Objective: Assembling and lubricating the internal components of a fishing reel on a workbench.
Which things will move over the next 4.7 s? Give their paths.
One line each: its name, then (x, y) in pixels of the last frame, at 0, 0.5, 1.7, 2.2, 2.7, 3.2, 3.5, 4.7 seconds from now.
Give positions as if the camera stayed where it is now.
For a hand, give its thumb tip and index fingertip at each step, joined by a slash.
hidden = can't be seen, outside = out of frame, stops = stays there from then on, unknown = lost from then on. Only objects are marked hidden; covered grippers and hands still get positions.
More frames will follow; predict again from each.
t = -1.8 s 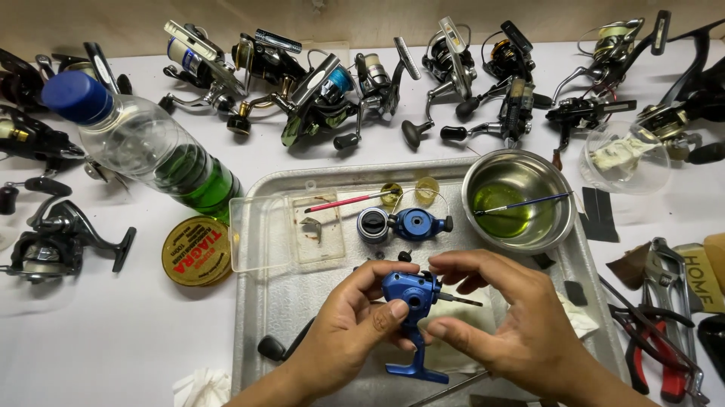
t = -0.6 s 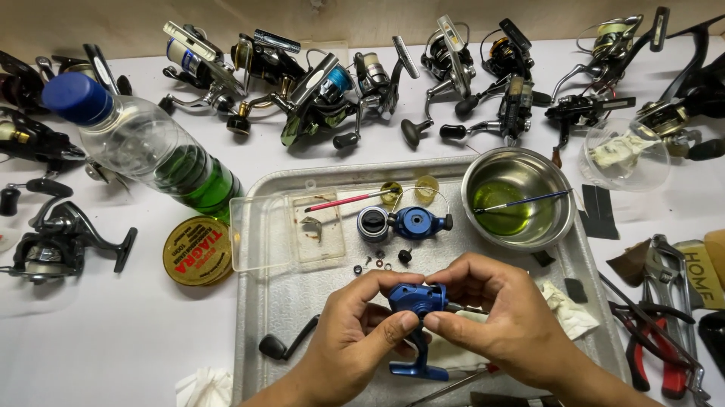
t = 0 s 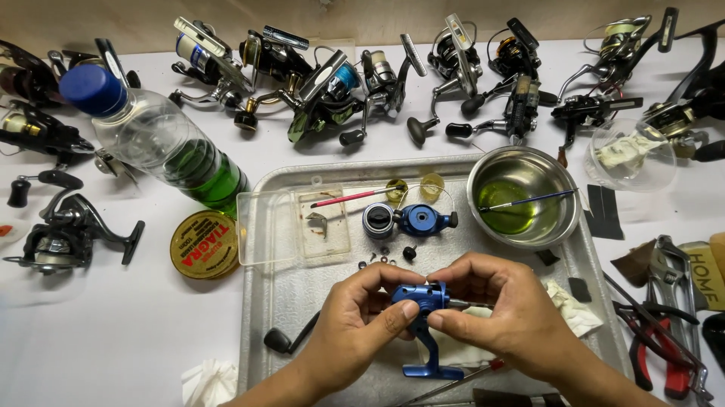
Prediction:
blue fishing reel body: (421, 305) (412, 291) (341, 233) (325, 222) (343, 232) (341, 230) (341, 232) (362, 245)
tiny metal screw: hidden hidden hidden hidden hidden hidden (375, 267) (390, 253)
left hand: (417, 309)/(422, 286) (403, 293)/(406, 271) (331, 252)/(308, 209) (314, 238)/(288, 202) (334, 252)/(305, 214) (331, 249)/(303, 214) (330, 249)/(303, 214) (351, 262)/(325, 220)
right hand: (428, 321)/(429, 286) (427, 334)/(431, 234) (483, 252)/(472, 246) (405, 308)/(397, 303) (383, 304)/(359, 284) (392, 263)/(390, 261) (379, 270)/(384, 265) (392, 258)/(399, 253)

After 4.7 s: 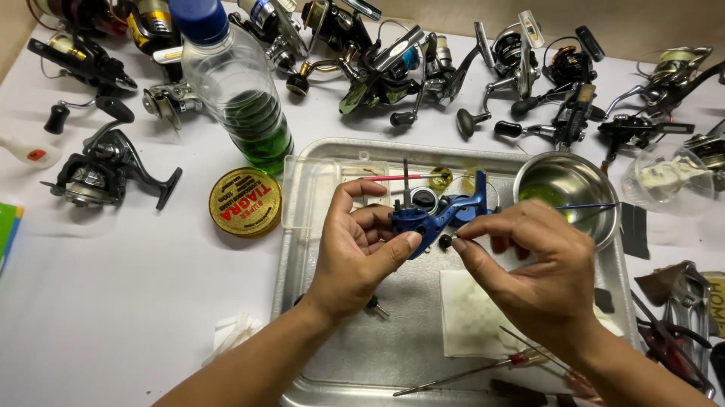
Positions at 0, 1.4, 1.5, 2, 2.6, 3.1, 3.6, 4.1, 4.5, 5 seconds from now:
blue fishing reel body: (425, 225) (425, 236) (425, 236) (430, 239) (433, 236) (428, 235) (427, 235) (429, 234) (429, 234) (427, 228)
long screwdriver with clear and red handle: (481, 369) (481, 369) (481, 369) (481, 369) (481, 369) (481, 369) (481, 369) (481, 369) (521, 374) (572, 307)
short red-handled screwdriver: (555, 362) (555, 362) (555, 362) (555, 362) (555, 362) (555, 362) (571, 365) stops
tiny metal screw: (454, 236) (445, 247) (444, 247) (446, 254) hidden hidden hidden hidden hidden hidden
left hand: (415, 239)/(386, 195) (425, 251)/(397, 203) (425, 250)/(398, 203) (431, 258)/(402, 206) (425, 251)/(397, 203) (421, 248)/(389, 200) stops
right hand: (456, 241)/(463, 237) (448, 246)/(454, 242) (448, 245)/(456, 242) (451, 254)/(458, 247) (541, 279)/(548, 272) (587, 348)/(594, 343) (575, 375)/(586, 367) (546, 351)/(524, 344) (547, 379)/(535, 374) (613, 344)/(602, 331)

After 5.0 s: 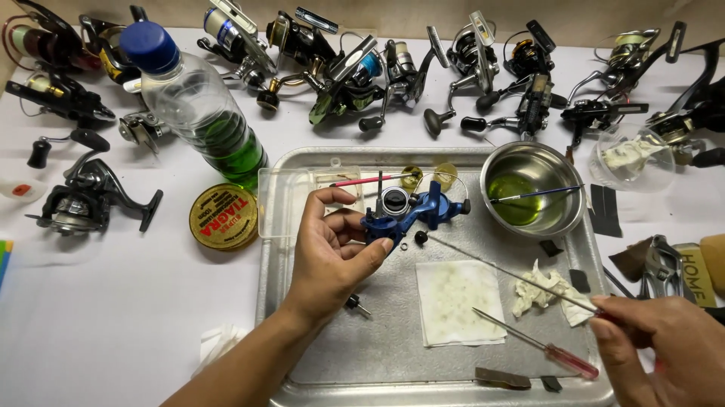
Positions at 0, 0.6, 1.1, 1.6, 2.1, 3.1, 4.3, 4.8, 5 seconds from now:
long screwdriver with clear and red handle: (546, 289) (520, 291) (517, 289) (514, 294) (515, 292) (517, 284) (508, 286) (503, 283) (502, 288)
left hand: (388, 243)/(354, 204) (385, 242)/(349, 206) (387, 244)/(351, 207) (390, 246)/(350, 206) (390, 247)/(350, 208) (392, 253)/(351, 213) (395, 263)/(353, 226) (396, 252)/(345, 225) (396, 261)/(347, 235)
right hand: (585, 321)/(578, 311) (556, 325)/(558, 294) (554, 327)/(560, 294) (562, 346)/(556, 303) (536, 316)/(561, 301) (546, 309)/(568, 294) (535, 310)/(525, 281) (524, 299)/(518, 280) (525, 315)/(514, 288)

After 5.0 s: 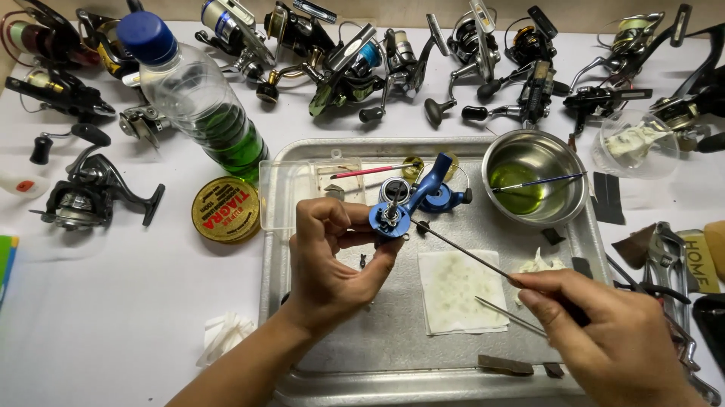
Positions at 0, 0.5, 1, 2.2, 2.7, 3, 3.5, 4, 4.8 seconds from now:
blue fishing reel body: (397, 216) (374, 205) (364, 203) (358, 199) (366, 216) (368, 221) (372, 224) (370, 225) (386, 218)
long screwdriver with clear and red handle: (504, 276) (497, 291) (434, 350) (417, 358) (417, 358) (417, 358) (417, 358) (417, 358) (451, 349)
tiny metal screw: hidden hidden hidden (382, 254) (368, 227) (372, 229) (373, 231) (372, 228) hidden
left hand: (398, 250)/(348, 224) (381, 236)/(322, 213) (362, 220)/(324, 198) (361, 212)/(338, 199) (381, 233)/(359, 211) (385, 237)/(363, 217) (388, 241)/(369, 219) (389, 241)/(369, 218) (388, 229)/(366, 212)
right hand: (527, 302)/(516, 276) (531, 311)/(512, 289) (445, 346)/(444, 336) (385, 255)/(390, 254) (371, 226)/(373, 219) (379, 222)/(382, 219) (390, 212)/(383, 221) (378, 223)/(380, 219) (489, 350)/(496, 339)

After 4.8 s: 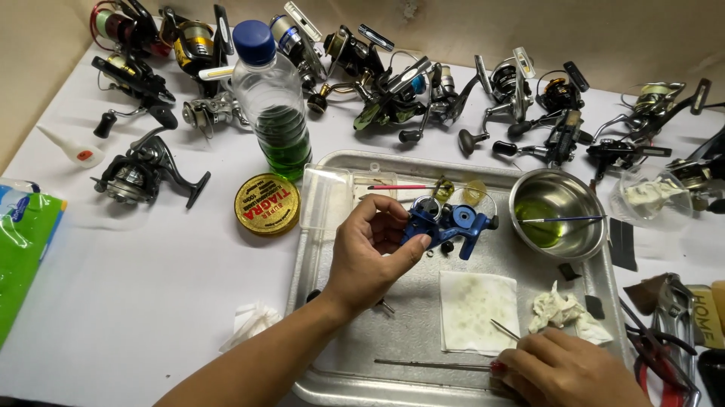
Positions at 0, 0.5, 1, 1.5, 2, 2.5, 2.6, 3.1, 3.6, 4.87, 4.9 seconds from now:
long screwdriver with clear and red handle: (464, 366) (480, 363) (567, 316) (543, 302) (544, 303) (545, 305) (546, 306) (548, 306) (546, 307) (526, 316) (527, 316)
left hand: (427, 239)/(407, 222) (425, 237)/(406, 219) (431, 244)/(410, 225) (434, 248)/(412, 230) (433, 249)/(413, 231) (434, 253)/(414, 233) (434, 254)/(412, 235) (433, 256)/(412, 235) (431, 255)/(411, 232) (436, 261)/(424, 249) (438, 261)/(426, 247)
right hand: (499, 373)/(507, 363) (530, 372)/(521, 364) (612, 350)/(621, 330) (582, 334)/(594, 317) (576, 334)/(597, 317) (589, 340)/(607, 318) (593, 330)/(587, 320) (570, 319)/(584, 363) (566, 328)/(568, 312) (551, 337)/(530, 317) (552, 335)/(528, 317)

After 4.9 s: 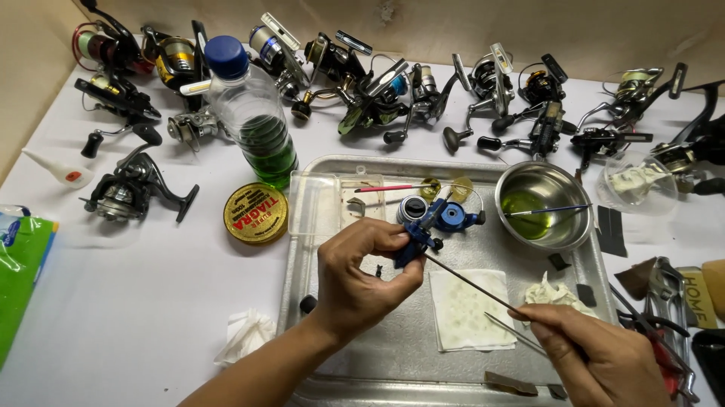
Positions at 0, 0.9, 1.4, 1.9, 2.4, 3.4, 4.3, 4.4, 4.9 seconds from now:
blue fishing reel body: (416, 237) (389, 207) (383, 210) (383, 207) (401, 210) (413, 217) (423, 225) stops
long screwdriver with clear and red handle: (511, 309) (468, 358) stops
tiny metal screw: hidden (396, 263) (391, 262) (393, 259) (400, 238) (399, 245) (409, 250) stops
left hand: (420, 259)/(407, 246) (388, 224)/(371, 194) (378, 217)/(364, 191) (368, 211)/(362, 190) (389, 221)/(378, 198) (400, 241)/(389, 213) (414, 257)/(403, 222) stops
right hand: (538, 326)/(516, 310) (476, 344)/(480, 332) (399, 263)/(401, 263) (402, 258)/(402, 258) (413, 234)/(405, 232) (412, 243)/(414, 240) (424, 257)/(424, 244) stops

